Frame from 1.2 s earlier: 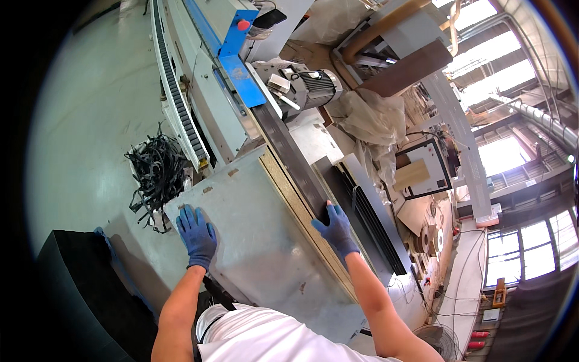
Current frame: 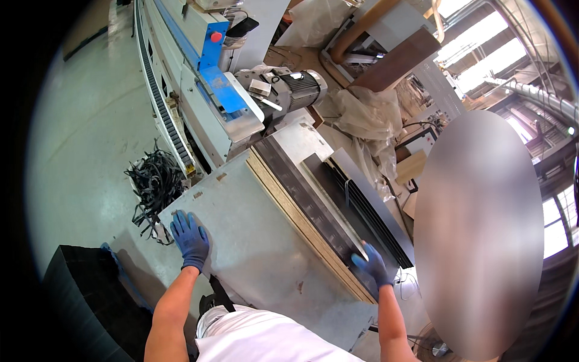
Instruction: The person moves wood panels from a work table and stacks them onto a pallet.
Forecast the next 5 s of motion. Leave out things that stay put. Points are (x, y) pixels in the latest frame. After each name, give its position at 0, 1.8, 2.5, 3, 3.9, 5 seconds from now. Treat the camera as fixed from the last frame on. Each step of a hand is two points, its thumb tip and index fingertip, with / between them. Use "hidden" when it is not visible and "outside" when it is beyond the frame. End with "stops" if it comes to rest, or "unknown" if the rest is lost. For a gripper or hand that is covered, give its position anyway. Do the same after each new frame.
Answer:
stack of long black wood panels: (312, 226) (279, 333) (298, 347) (291, 346) (297, 326) (277, 331)
right hand: (353, 258)/(364, 242) (334, 327)/(329, 316) (388, 314)/(379, 318) (385, 316)/(378, 320) (400, 328)/(396, 319) (395, 309)/(390, 304)

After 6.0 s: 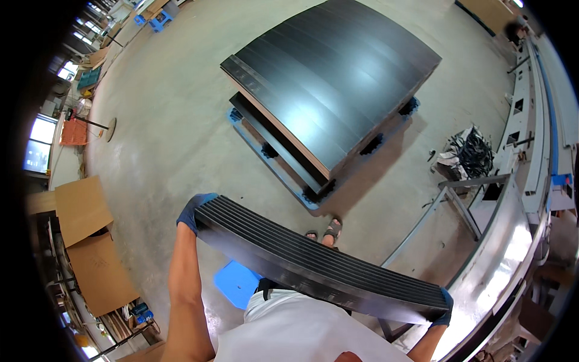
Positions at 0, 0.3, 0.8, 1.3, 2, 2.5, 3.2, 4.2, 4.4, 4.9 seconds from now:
stack of long black wood panels: (312, 267) (296, 241) (253, 176) (259, 149) (261, 147) (260, 147) (263, 148) (284, 141) (277, 138) (275, 135)
left hand: (219, 206)/(222, 208) (202, 183)/(205, 186) (211, 123)/(214, 125) (221, 94)/(222, 99) (235, 111)/(239, 110) (223, 98)/(228, 99) (226, 105)/(233, 104) (242, 128)/(245, 128) (241, 138)/(246, 136) (253, 133)/(261, 131)
right hand: (441, 291)/(436, 289) (429, 258)/(424, 255) (357, 244)/(355, 243) (354, 218)/(346, 216) (350, 217)/(342, 215) (360, 221)/(350, 219) (336, 211)/(330, 204) (346, 216)/(340, 209) (340, 208)/(336, 205) (344, 215)/(337, 210)

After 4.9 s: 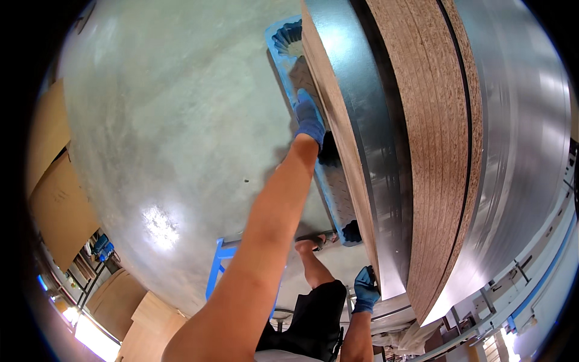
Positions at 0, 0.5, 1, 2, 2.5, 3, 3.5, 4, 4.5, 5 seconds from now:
stack of long black wood panels: (364, 145) (364, 160) (364, 160) (364, 160) (364, 160) (364, 160) (364, 160) hidden hidden hidden
left hand: (314, 92)/(327, 92) (309, 136)/(315, 136) (470, 140)/(413, 108) (367, 189)/(357, 173) (253, 210)/(246, 215) (341, 282)/(331, 266) (382, 271)/(383, 264) (454, 280)/(449, 278) (456, 287)/(453, 287) (466, 312)/(478, 303)
right hand: (379, 279)/(376, 271) (371, 284)/(365, 279) (417, 268)/(414, 252) (347, 321)/(340, 320) (322, 333)/(316, 330) (329, 340)/(324, 338) (343, 336)/(338, 335) (400, 357)/(400, 353) stops

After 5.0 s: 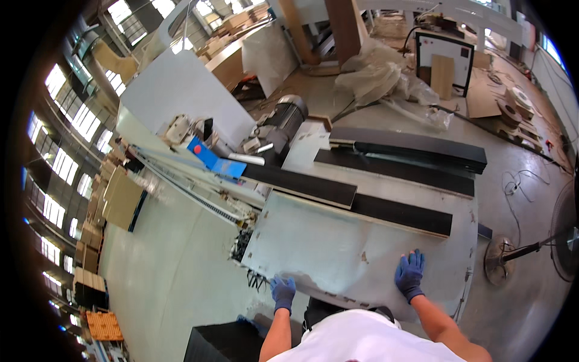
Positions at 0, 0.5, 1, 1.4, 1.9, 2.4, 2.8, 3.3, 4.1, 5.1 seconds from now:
left hand: (292, 280)/(276, 276) (303, 274)/(281, 275) stops

